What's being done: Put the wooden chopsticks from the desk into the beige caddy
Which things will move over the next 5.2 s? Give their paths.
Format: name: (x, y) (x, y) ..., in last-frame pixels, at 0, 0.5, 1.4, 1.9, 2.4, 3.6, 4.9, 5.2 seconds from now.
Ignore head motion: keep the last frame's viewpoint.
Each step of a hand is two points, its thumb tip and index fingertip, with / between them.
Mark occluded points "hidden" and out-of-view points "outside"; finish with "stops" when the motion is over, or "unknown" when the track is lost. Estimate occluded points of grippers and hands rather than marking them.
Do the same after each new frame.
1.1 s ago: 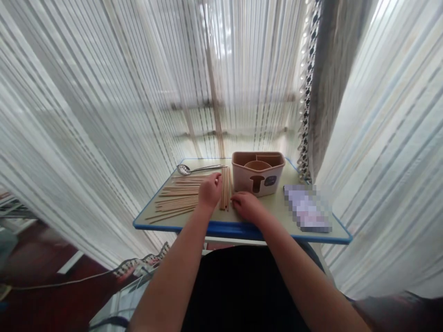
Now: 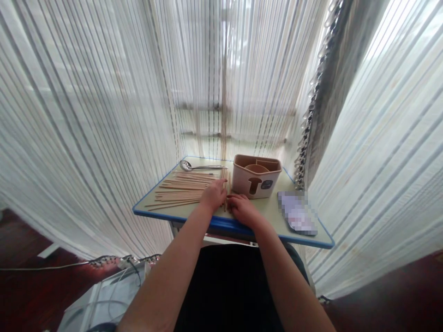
wooden chopstick: (230, 192) (229, 188) (258, 185) (255, 172) (260, 166) (272, 130) (266, 141) (262, 145)
left hand: (225, 188)/(228, 180) (222, 187)/(226, 182) (225, 183)/(226, 181) (222, 181)/(225, 176) (228, 186)/(228, 183) (265, 150)/(265, 150) (263, 154)/(263, 152) (261, 157)/(261, 156)
right hand: (234, 207)/(227, 208) (237, 204)/(233, 205) (276, 184)/(271, 180) (285, 164)/(301, 153) (271, 156)/(266, 160) (273, 117)/(270, 121) (267, 133)/(267, 137) (264, 138)/(264, 140)

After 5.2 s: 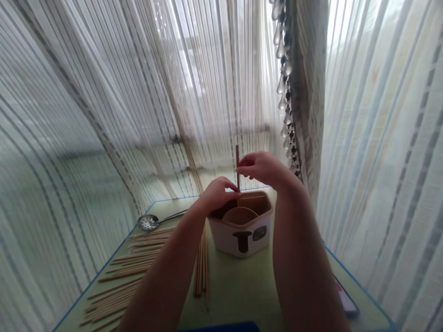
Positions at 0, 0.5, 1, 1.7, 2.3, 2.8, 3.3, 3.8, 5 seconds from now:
wooden chopstick: (238, 177) (239, 182) (237, 183) (255, 187) (268, 184) stops
wooden chopstick: hidden hidden hidden hidden (203, 262) (209, 265) (211, 271) (213, 269) (183, 268)
left hand: (241, 194)/(240, 192) (241, 195)/(241, 189) (240, 195)/(240, 192) (200, 195)/(194, 193) (189, 229)/(190, 223) (187, 228)/(192, 229) (191, 231)/(193, 228) (210, 238)/(210, 248) (190, 252)/(186, 256)
right hand: (237, 171)/(238, 172) (239, 179)/(240, 181) (238, 183)/(238, 185) (251, 176)/(253, 175) (214, 291)/(200, 284) (218, 293)/(209, 292) (222, 296)/(214, 305) (223, 318)/outside (201, 230)/(198, 236)

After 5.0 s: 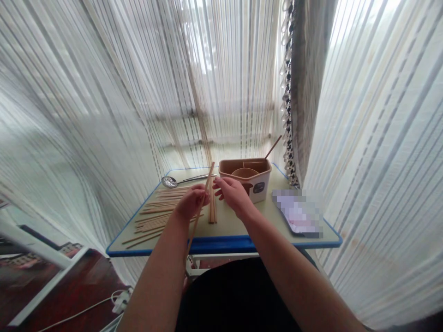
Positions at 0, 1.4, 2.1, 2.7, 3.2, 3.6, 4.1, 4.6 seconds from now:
wooden chopstick: (272, 149) (272, 149) (272, 149) (273, 147) (267, 146) (247, 147) (246, 148) (240, 147)
wooden chopstick: (202, 203) (247, 119) (267, 126) (270, 146) (265, 147) (245, 148) (245, 149) (238, 148)
left hand: (207, 193)/(204, 196) (243, 154)/(242, 152) (258, 149)/(260, 148) (265, 160)/(268, 154) (254, 155)/(257, 152) (248, 155)/(248, 155) (238, 163)/(240, 166) (229, 161)/(232, 164)
right hand: (216, 177)/(213, 184) (245, 104)/(242, 102) (270, 114)/(280, 94) (277, 133)/(274, 134) (271, 132)/(271, 134) (240, 132)/(239, 132) (241, 136)/(242, 136) (240, 139)/(239, 135)

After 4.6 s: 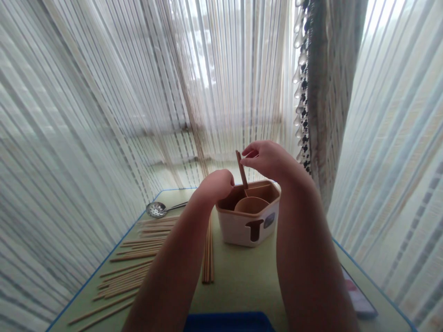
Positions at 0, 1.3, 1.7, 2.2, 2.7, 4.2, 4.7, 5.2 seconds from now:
wooden chopstick: hidden hidden hidden (208, 244) (203, 254) (254, 141) (256, 140) (253, 148)
left hand: (229, 188)/(233, 190) (188, 197)/(184, 189) (176, 206)/(176, 200) (187, 208)/(190, 204) (190, 208)/(192, 205) (250, 192)/(251, 192) (255, 170)/(253, 172) (250, 168)/(247, 168)
right hand: (243, 161)/(242, 156) (207, 196)/(205, 191) (205, 252)/(195, 252) (212, 247)/(201, 250) (206, 264)/(197, 271) (249, 132)/(244, 129) (254, 133)/(249, 132) (251, 139)/(249, 138)

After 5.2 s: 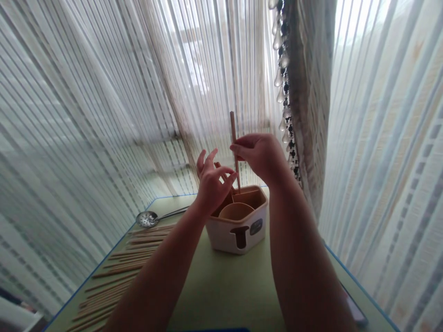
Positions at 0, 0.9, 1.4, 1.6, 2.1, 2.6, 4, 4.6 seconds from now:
wooden chopstick: (236, 155) (230, 165) (232, 165) (234, 176) (228, 176) (231, 180) (224, 174) (224, 174)
wooden chopstick: hidden hidden hidden hidden hidden hidden (191, 280) (203, 232)
left hand: (235, 175)/(232, 174) (233, 178)/(234, 177) (226, 172)/(221, 171) (226, 174)/(223, 174) (223, 167)/(221, 166) (231, 175)/(229, 173) (179, 220)/(181, 216) (188, 231)/(195, 218)
right hand: (231, 146)/(231, 145) (226, 158)/(224, 159) (230, 162)/(229, 161) (236, 180)/(234, 181) (235, 184)/(231, 185) (241, 187)/(236, 186) (192, 279)/(189, 282) (188, 260)/(178, 250)

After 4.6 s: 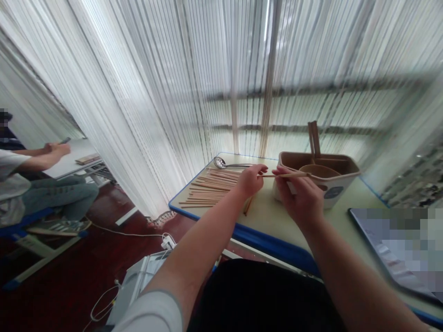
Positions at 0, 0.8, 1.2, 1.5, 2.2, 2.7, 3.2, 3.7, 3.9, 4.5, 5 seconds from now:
wooden chopstick: (314, 141) (314, 141) (314, 141) (314, 141) (314, 141) (315, 139) (316, 137) (320, 136) (321, 135) (319, 135) (317, 138)
wooden chopstick: (311, 141) (311, 141) (311, 141) (311, 141) (311, 141) (312, 139) (313, 137) (317, 136) (319, 135) (316, 135) (313, 138)
wooden chopstick: (316, 141) (316, 141) (316, 141) (316, 141) (316, 141) (318, 139) (319, 137) (322, 136) (323, 135) (321, 136) (320, 138)
wooden chopstick: (284, 175) (322, 107) (427, 73) (364, 103) (374, 95) (352, 110) (320, 138) (324, 137) stops
left hand: (260, 175)/(268, 167) (292, 156)/(296, 154) (351, 136)/(352, 135) (343, 141)/(341, 139) (338, 138)/(338, 134) (330, 129)/(333, 124) (323, 134)/(319, 133) (333, 134)/(327, 134) (337, 130)/(330, 131) (324, 148)/(325, 144) (314, 150)/(313, 142)
right hand: (281, 182)/(275, 174) (347, 78)/(334, 87) outside/(442, 45) (381, 79)/(368, 86) (401, 70)/(381, 79) (359, 92)/(349, 100) (323, 144)/(321, 147) (325, 150)/(322, 155) (322, 148)/(320, 152) (321, 155)/(314, 156) (332, 153)/(333, 154)

